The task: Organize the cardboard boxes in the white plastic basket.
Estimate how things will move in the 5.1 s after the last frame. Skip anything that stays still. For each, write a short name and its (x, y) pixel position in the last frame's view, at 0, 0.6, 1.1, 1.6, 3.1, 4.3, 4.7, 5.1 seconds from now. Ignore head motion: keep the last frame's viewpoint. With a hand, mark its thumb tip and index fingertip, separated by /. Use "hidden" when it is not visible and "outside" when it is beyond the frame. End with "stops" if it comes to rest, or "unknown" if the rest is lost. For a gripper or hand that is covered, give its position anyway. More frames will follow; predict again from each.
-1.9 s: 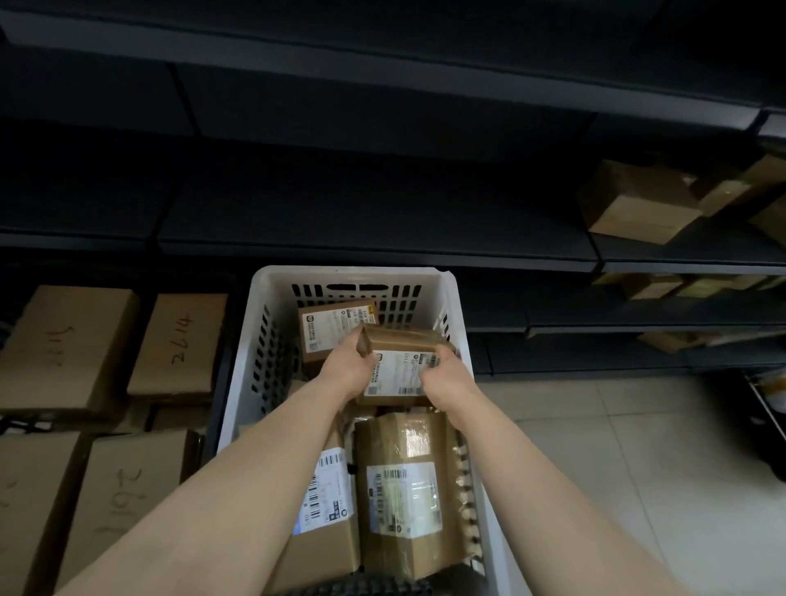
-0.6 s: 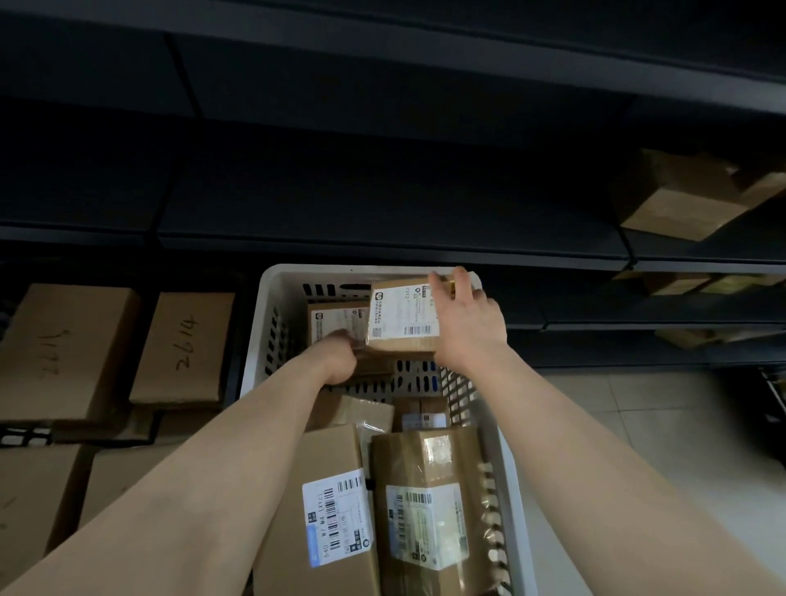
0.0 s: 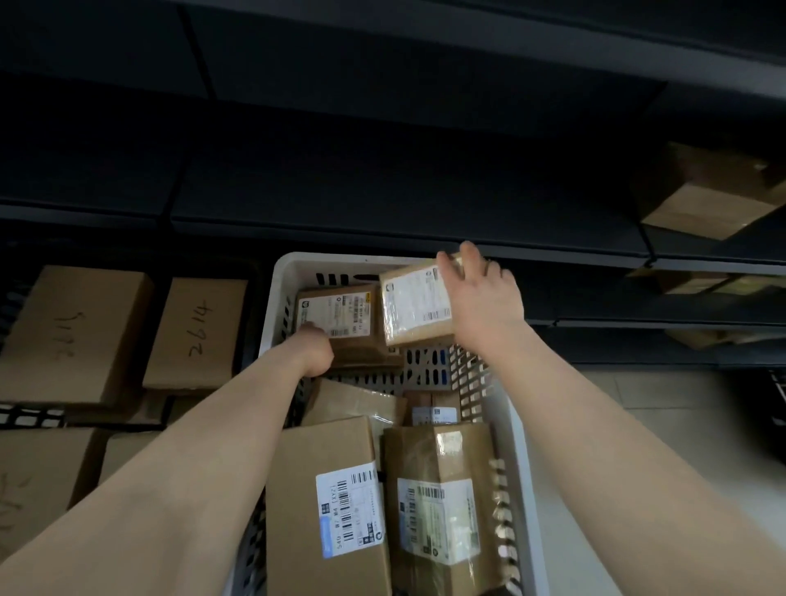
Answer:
small cardboard box with white and orange label: (421, 304) (419, 326) (431, 331) (438, 336) stops
small cardboard box with white and orange label: (336, 320) (340, 321) (344, 324) (342, 379) stops
large plain cardboard box with blue and white label: (327, 510) (327, 510) (327, 510) (334, 512) (340, 431) (352, 306) stops
left hand: (318, 350)/(318, 340) (327, 343)/(330, 324) (329, 350)/(335, 334) (295, 430)/(282, 409) (297, 471)/(295, 471) (315, 365)/(305, 356) (411, 462)/(380, 460) (414, 486)/(425, 494)
right hand: (455, 327)/(447, 248) (455, 356)/(441, 295) (433, 369)/(416, 326) (365, 455)/(370, 422) (390, 382)/(389, 365) (421, 375)/(431, 354) (462, 468)/(450, 462) (468, 513)/(455, 455)

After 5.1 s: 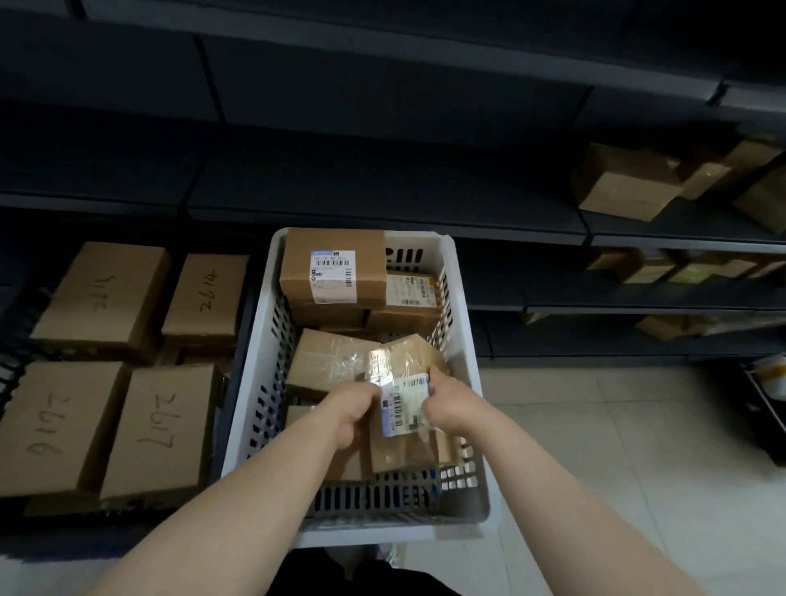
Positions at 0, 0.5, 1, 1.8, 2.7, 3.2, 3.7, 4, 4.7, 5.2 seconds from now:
long glossy taped box with greenish label: (407, 403) (380, 370) (421, 387) (410, 410) (410, 410) (410, 410) (410, 410) (407, 406) (407, 403) (367, 330)
taped cardboard box with large white label: (330, 362) (330, 362) (330, 362) (332, 359) (332, 337) (326, 344) (327, 358) (329, 359) (358, 368) (358, 368)
left hand: (384, 394)/(394, 402) (351, 345)/(367, 353) (394, 370)/(404, 370) (302, 367)/(288, 365) (273, 318)/(267, 343) (292, 359)/(297, 358) (295, 373)/(304, 374) (297, 364)/(299, 369) (394, 398)/(390, 393) (356, 305)/(327, 292)
right hand: (425, 403)/(417, 370) (401, 358)/(395, 368) (440, 370)/(437, 327) (360, 335)/(356, 342) (359, 316)/(378, 314) (367, 332)/(365, 320) (369, 346)/(372, 349) (382, 327)/(386, 339) (428, 388)/(430, 387) (396, 302)/(386, 315)

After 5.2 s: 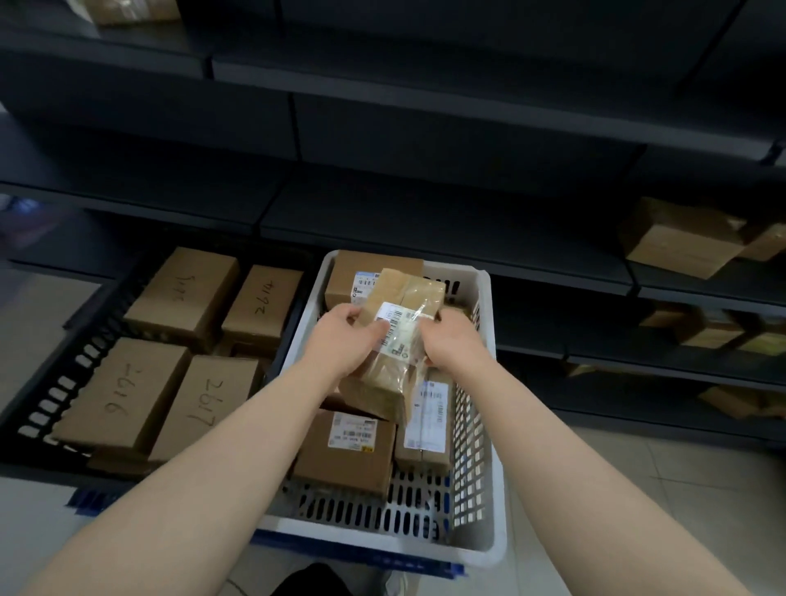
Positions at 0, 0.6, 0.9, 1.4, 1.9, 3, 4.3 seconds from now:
long glossy taped box with greenish label: (393, 342) (349, 345) (347, 341) (347, 341) (347, 341) (347, 341) (424, 434)
cardboard box with yellow-marked white label: (345, 451) (345, 451) (345, 451) (361, 450) (344, 442) (320, 415) (320, 415)
narrow cardboard box with long white label: (426, 419) (426, 419) (426, 419) (426, 410) (426, 409) (417, 358) (417, 358)
left hand: (386, 317)/(363, 304) (343, 345)/(325, 337) (369, 363)/(352, 391) (356, 449)/(356, 456) (344, 449)/(341, 456) (293, 382)/(297, 395) (407, 454)/(407, 413)
right hand: (422, 318)/(413, 330) (402, 346)/(388, 343) (428, 374)/(422, 372) (411, 461)/(395, 463) (387, 471)/(372, 465) (393, 366)/(386, 361) (445, 402)/(455, 398)

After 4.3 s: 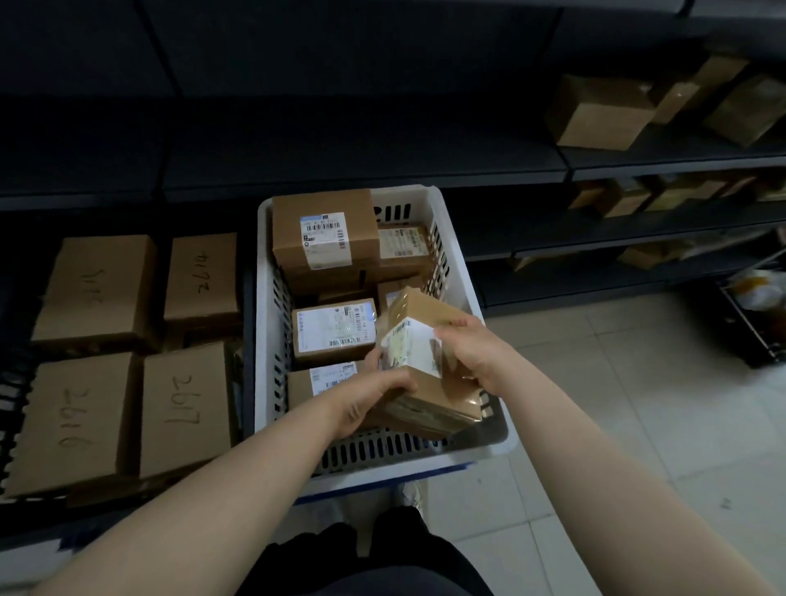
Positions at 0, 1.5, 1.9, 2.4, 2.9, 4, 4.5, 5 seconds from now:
long glossy taped box with greenish label: (425, 362) (428, 376) (414, 370) (431, 376) (428, 382) (431, 381) (430, 377) (422, 346)
cardboard box with yellow-marked white label: (319, 385) (319, 385) (319, 385) (319, 385) (319, 385) (319, 385) (319, 385) (343, 389)
left hand: (420, 386)/(401, 348) (381, 376)/(394, 369) (385, 366)/(396, 369) (404, 349)/(417, 360) (406, 369)/(409, 368) (414, 377)/(412, 362) (388, 376)/(406, 348) (334, 427)/(345, 351)
right hand: (438, 327)/(443, 320) (386, 386)/(454, 316) (396, 364)/(445, 322) (440, 342)/(435, 362) (436, 348)/(431, 362) (446, 353)/(443, 353) (383, 363)/(465, 326) (387, 355)/(457, 297)

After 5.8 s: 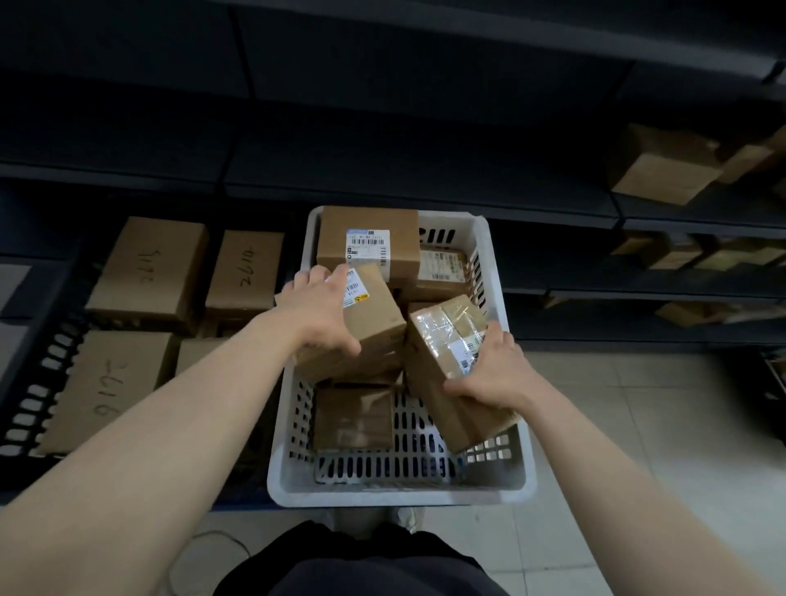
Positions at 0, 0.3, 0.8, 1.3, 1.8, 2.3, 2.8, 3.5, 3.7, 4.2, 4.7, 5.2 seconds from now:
long glossy taped box with greenish label: (459, 371) (479, 349) (553, 322) (552, 308) (559, 301) (546, 308) (501, 313) (443, 369) (441, 390) stops
cardboard box with yellow-marked white label: (356, 320) (373, 295) (450, 299) (470, 301) (476, 308) (475, 322) (447, 310) stops
small flat taped cardboard box: (354, 418) (354, 418) (354, 418) (354, 418) (354, 418) (354, 418) (354, 418) (354, 418) (360, 420) (365, 433) (365, 434) (362, 402)
left hand: (360, 349)/(350, 259) (379, 331)/(358, 241) (469, 311)/(422, 253) (488, 306)/(426, 276) (489, 300)/(425, 278) (452, 362)/(433, 291) (383, 380)/(362, 362) (342, 403)/(340, 392) (349, 435)/(349, 387) (350, 456)/(363, 389) (373, 449)/(357, 410) (349, 423)/(356, 369)
right hand: (436, 386)/(487, 322) (452, 350)/(516, 315) (525, 321)/(598, 295) (528, 311)/(589, 280) (538, 304)/(592, 275) (527, 310)/(576, 283) (481, 318)/(527, 278) (437, 393)/(450, 314) (431, 412)/(443, 333) (447, 409)/(456, 337) (442, 407)/(446, 335) (446, 421)/(439, 331)

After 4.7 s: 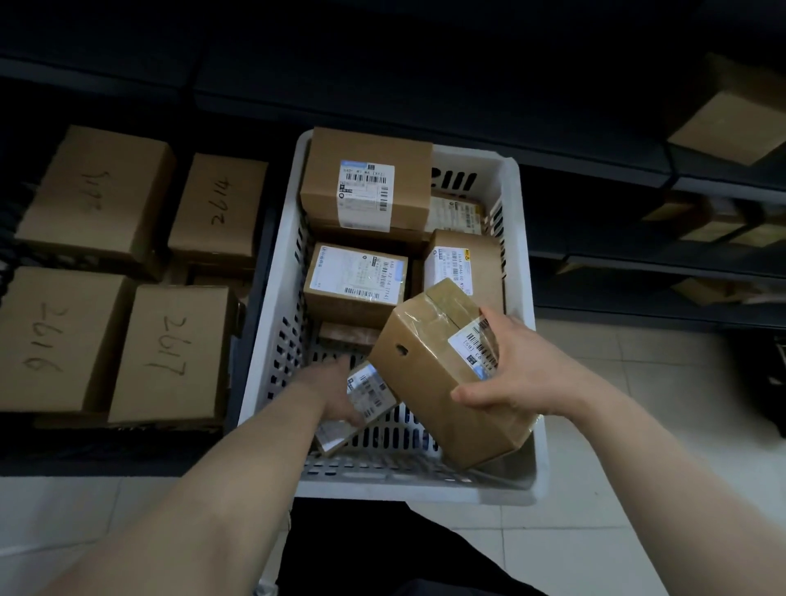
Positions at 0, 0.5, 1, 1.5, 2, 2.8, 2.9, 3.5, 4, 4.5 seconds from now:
long glossy taped box with greenish label: (452, 372) (447, 374) (392, 412) (359, 428) (350, 422) stops
cardboard box with yellow-marked white label: (464, 269) (464, 269) (464, 269) (464, 269) (464, 269) (469, 281) (463, 298) (466, 401) (451, 392) (437, 403)
small flat taped cardboard box: (354, 403) (352, 369) (345, 363) (360, 355) stops
left hand: (361, 423)/(346, 376) (336, 392)/(347, 332) (315, 336)/(319, 325) (309, 388)/(316, 395) (317, 402)/(325, 415) (388, 320)/(392, 307) (396, 324)/(403, 314) (382, 376)/(394, 371) (350, 394)/(364, 388) (347, 376)/(354, 365)
right hand: (447, 394)/(459, 304) (450, 411)/(451, 298) (410, 449)/(375, 350) (377, 446)/(364, 368) (403, 424)/(398, 429) (417, 312)/(495, 276) (418, 331)/(492, 290) (416, 396)/(485, 370) (405, 423)/(471, 370) (426, 403)/(466, 374)

